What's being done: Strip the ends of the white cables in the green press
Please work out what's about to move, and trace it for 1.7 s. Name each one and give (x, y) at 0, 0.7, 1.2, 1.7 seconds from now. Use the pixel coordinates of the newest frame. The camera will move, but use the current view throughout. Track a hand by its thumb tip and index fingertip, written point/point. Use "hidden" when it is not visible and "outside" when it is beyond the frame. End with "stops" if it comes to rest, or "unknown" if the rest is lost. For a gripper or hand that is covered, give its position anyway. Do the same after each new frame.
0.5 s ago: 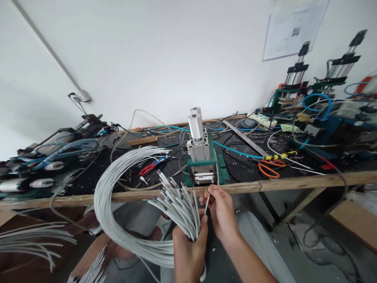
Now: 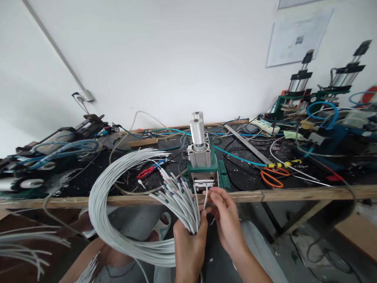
bundle of white cables: (186, 214) (188, 205) (190, 202) (189, 200)
left hand: (206, 212)/(208, 206) (204, 206)/(206, 205) stops
right hand: (213, 192)/(211, 192) (271, 177)/(267, 173) (270, 179)/(265, 177) (271, 179)/(266, 178)

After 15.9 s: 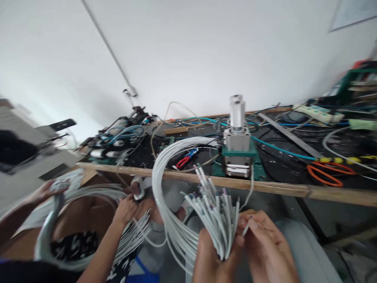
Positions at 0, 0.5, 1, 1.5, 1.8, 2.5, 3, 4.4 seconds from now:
bundle of white cables: (220, 231) (239, 222) (225, 199) (220, 180) (220, 177) (221, 171) stops
left hand: (143, 186)/(145, 198) (64, 188)/(80, 204) (245, 207)/(248, 210) (235, 187)/(236, 192) (236, 184)/(235, 189) (237, 178)/(236, 184) (237, 177)/(234, 182) (239, 181)/(236, 185)

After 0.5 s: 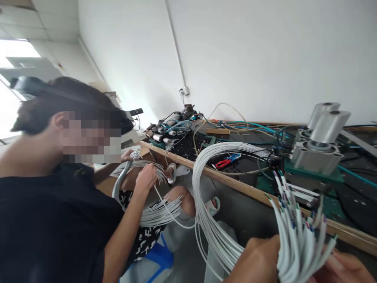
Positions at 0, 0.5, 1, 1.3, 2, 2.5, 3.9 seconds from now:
bundle of white cables: (296, 252) (279, 218) (273, 195) (273, 191) (276, 185) (277, 185) (279, 188)
left hand: (148, 155)/(154, 170) (310, 240)/(313, 245) (295, 211)/(293, 216) (296, 208)/(293, 212) (300, 202)/(295, 207) (300, 200)/(294, 204) (302, 205)/(296, 209)

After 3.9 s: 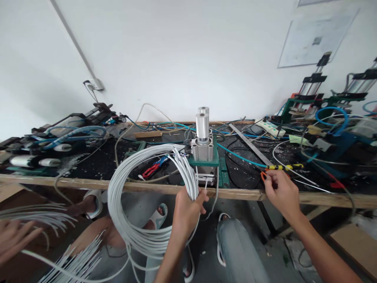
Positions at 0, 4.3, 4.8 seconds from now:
bundle of white cables: (191, 182) hidden (103, 247)
right hand: (269, 176)/(267, 175) (136, 200)/(136, 192) (124, 145)/(130, 148)

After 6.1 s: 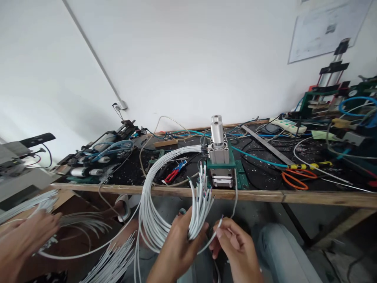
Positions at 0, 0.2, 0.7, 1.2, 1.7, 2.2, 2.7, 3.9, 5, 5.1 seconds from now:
bundle of white cables: (198, 215) (204, 215) (202, 223) (203, 220) (202, 221) (201, 223) (202, 224) stops
left hand: (204, 224)/(204, 232) (211, 223)/(208, 234) (214, 233)/(210, 237) (216, 233)/(216, 222) (216, 231)/(213, 227) (215, 230)/(213, 227) (214, 236)/(212, 233) (213, 234)/(210, 236) (213, 235)/(212, 233) (213, 235)/(213, 231)
right hand: (217, 227)/(215, 235) (220, 224)/(218, 232) (216, 219)/(215, 220) (223, 215)/(218, 219) (227, 216)/(220, 219) (226, 216)/(220, 217) (226, 215)/(219, 219) (223, 217)/(214, 221) (220, 216)/(216, 225) (221, 216)/(217, 224)

